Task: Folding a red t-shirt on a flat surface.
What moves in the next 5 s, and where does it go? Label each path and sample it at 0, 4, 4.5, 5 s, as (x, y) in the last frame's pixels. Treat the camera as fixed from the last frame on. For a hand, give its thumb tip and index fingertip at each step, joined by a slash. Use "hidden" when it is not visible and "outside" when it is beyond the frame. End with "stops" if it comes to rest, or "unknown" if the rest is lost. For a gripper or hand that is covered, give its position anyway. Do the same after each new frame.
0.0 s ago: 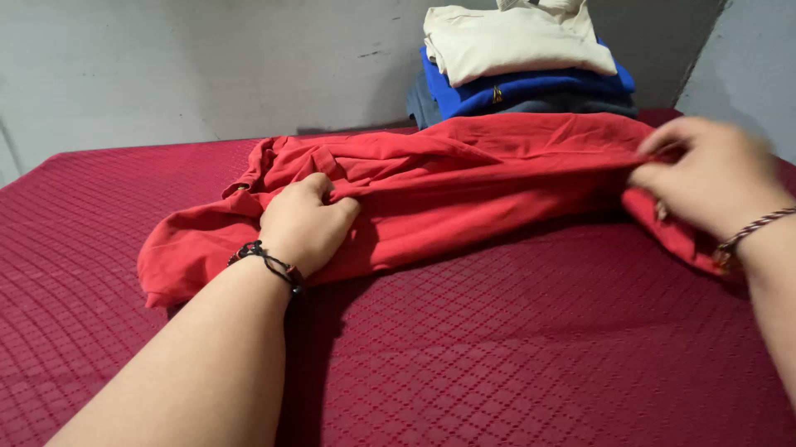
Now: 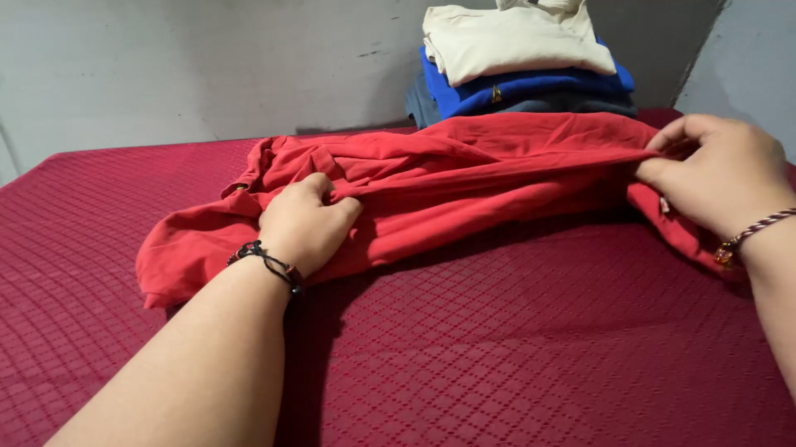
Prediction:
red t-shirt: (435, 192) (462, 211) (427, 217) (410, 214)
left hand: (346, 204)/(328, 199) (242, 205)/(214, 191) (214, 237)/(193, 261) (194, 228)/(206, 232)

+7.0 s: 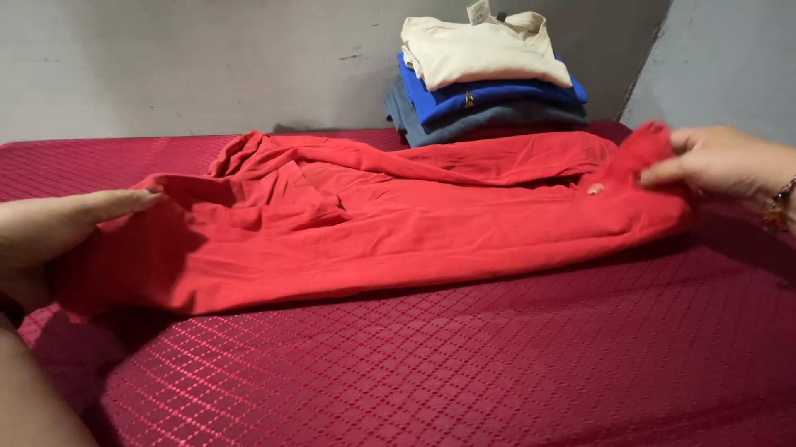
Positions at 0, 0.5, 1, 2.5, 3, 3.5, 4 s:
red t-shirt: (386, 226) (389, 227) (387, 218) (394, 223) (412, 213) (425, 210) (443, 213)
left hand: (146, 197)/(167, 220) (146, 226)/(165, 253) (155, 242)/(152, 266) (255, 187)/(255, 175) (198, 201)/(189, 208) (249, 187)/(256, 167) (259, 187)/(255, 186)
right hand: (639, 179)/(630, 177) (645, 192)/(647, 187) (637, 203)/(668, 184) (448, 263)/(439, 208) (328, 246)/(324, 207) (329, 206)/(342, 196) (348, 193)/(344, 190)

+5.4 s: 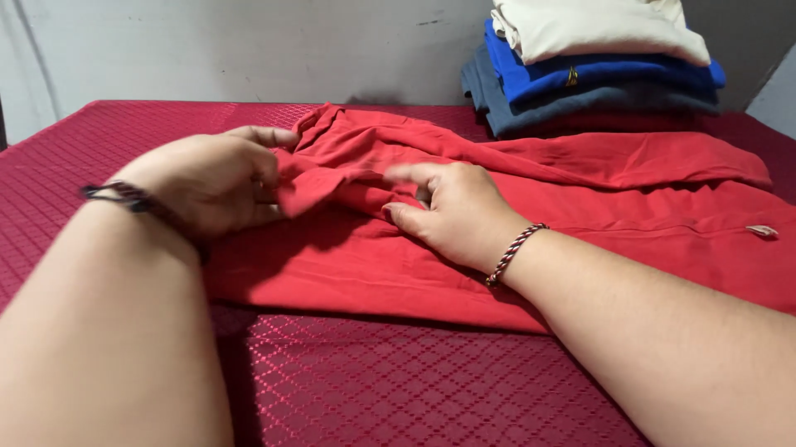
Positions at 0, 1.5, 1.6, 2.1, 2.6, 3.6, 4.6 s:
red t-shirt: (522, 214) (528, 217) (529, 217) (531, 216) (526, 213) (527, 218) (483, 241)
left hand: (287, 174)/(302, 142) (298, 193)/(308, 162) (284, 191)/(305, 144) (269, 183)/(278, 179) (280, 178)/(260, 187) (246, 158)/(225, 141) (424, 202)/(398, 172)
right hand: (393, 213)/(392, 176) (409, 202)/(412, 180) (425, 187)/(411, 171) (428, 180)/(415, 181) (434, 194)/(415, 177) (393, 213)/(409, 171) (465, 191)/(453, 180)

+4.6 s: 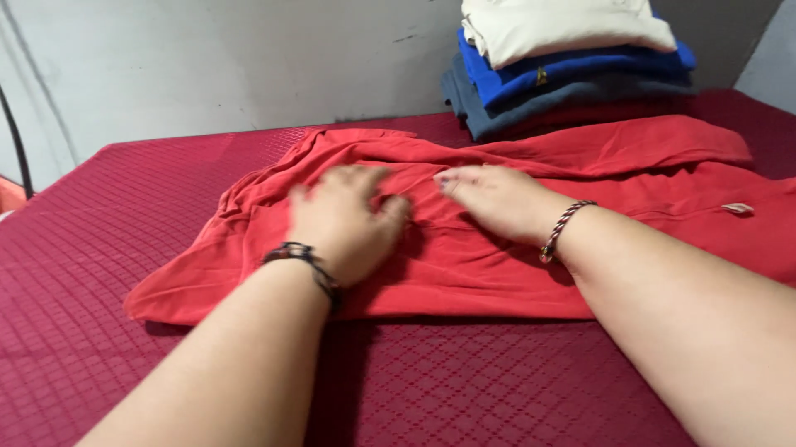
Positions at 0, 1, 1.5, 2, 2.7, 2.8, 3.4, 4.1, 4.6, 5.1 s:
red t-shirt: (466, 236) (475, 215) (478, 220) (471, 214) (470, 218) (471, 217) (473, 220) (460, 217) (456, 220) (567, 228)
left hand: (403, 204)/(379, 178) (661, 210)/(615, 180) (691, 225)/(636, 186) (684, 239)/(642, 194) (685, 237)/(641, 193) (685, 235)/(640, 191) (661, 218)/(632, 185) (603, 208)/(555, 175) (598, 221)/(551, 190) (563, 176)/(541, 124)
right hand: (444, 190)/(436, 180) (669, 164)/(697, 143) (703, 164)/(732, 145) (736, 158)/(756, 110) (729, 174)/(753, 152) (746, 162)/(783, 141) (654, 180)/(679, 156) (684, 184)/(707, 153) (592, 175)/(595, 148) (604, 143)/(601, 131)

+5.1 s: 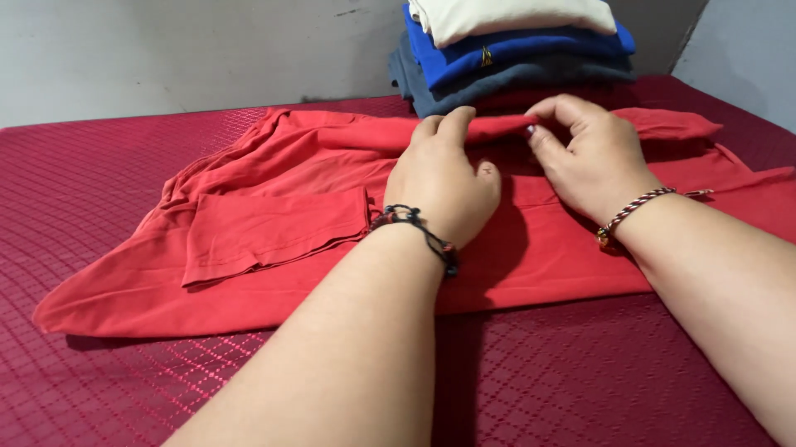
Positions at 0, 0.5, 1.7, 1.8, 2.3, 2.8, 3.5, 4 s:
red t-shirt: (498, 221) (451, 218) (469, 232) (467, 231) (464, 231) (470, 234) (471, 230) (429, 225)
left hand: (488, 168)/(468, 112) (424, 156)/(398, 126) (502, 151)/(473, 160) (506, 157)/(480, 169) (492, 173)/(487, 152) (522, 178)/(514, 168) (491, 161)/(493, 148) (413, 165)/(394, 169)
right hand: (533, 133)/(531, 121) (555, 154)/(554, 135) (691, 103)/(697, 126) (677, 112)/(691, 126) (677, 118)/(703, 112) (717, 109)/(736, 57) (556, 173)/(559, 149) (568, 166)/(565, 149)

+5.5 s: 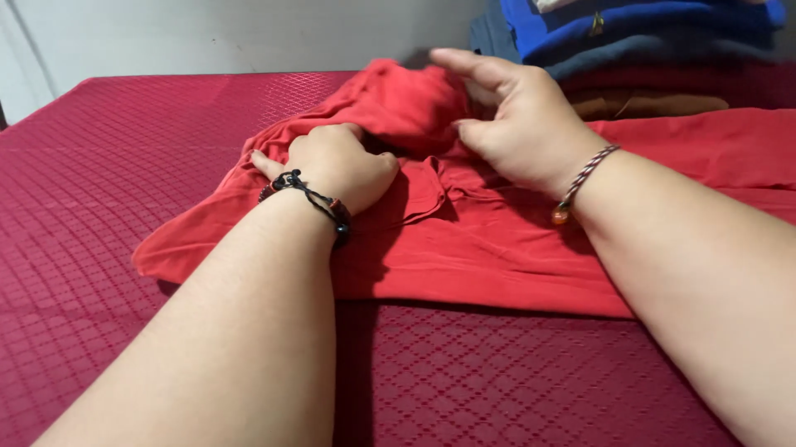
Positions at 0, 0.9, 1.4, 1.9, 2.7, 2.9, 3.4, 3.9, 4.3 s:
red t-shirt: (473, 217) (481, 208) (487, 228) (484, 226) (486, 228) (485, 240) (489, 231) (494, 244) (488, 248)
left hand: (389, 161)/(373, 151) (312, 89)/(327, 111) (289, 73)/(302, 93) (250, 114)/(254, 117) (267, 127)/(256, 77) (250, 117)/(261, 65) (283, 134)/(284, 103) (260, 135)/(248, 96) (298, 116)/(313, 103)
right hand: (457, 118)/(436, 60) (432, 127)/(419, 114) (408, 183)/(413, 169) (402, 139)/(396, 134) (404, 165)/(411, 132) (378, 195)/(379, 171) (418, 188)/(418, 174) (395, 220)/(386, 193) (400, 200)/(398, 191)

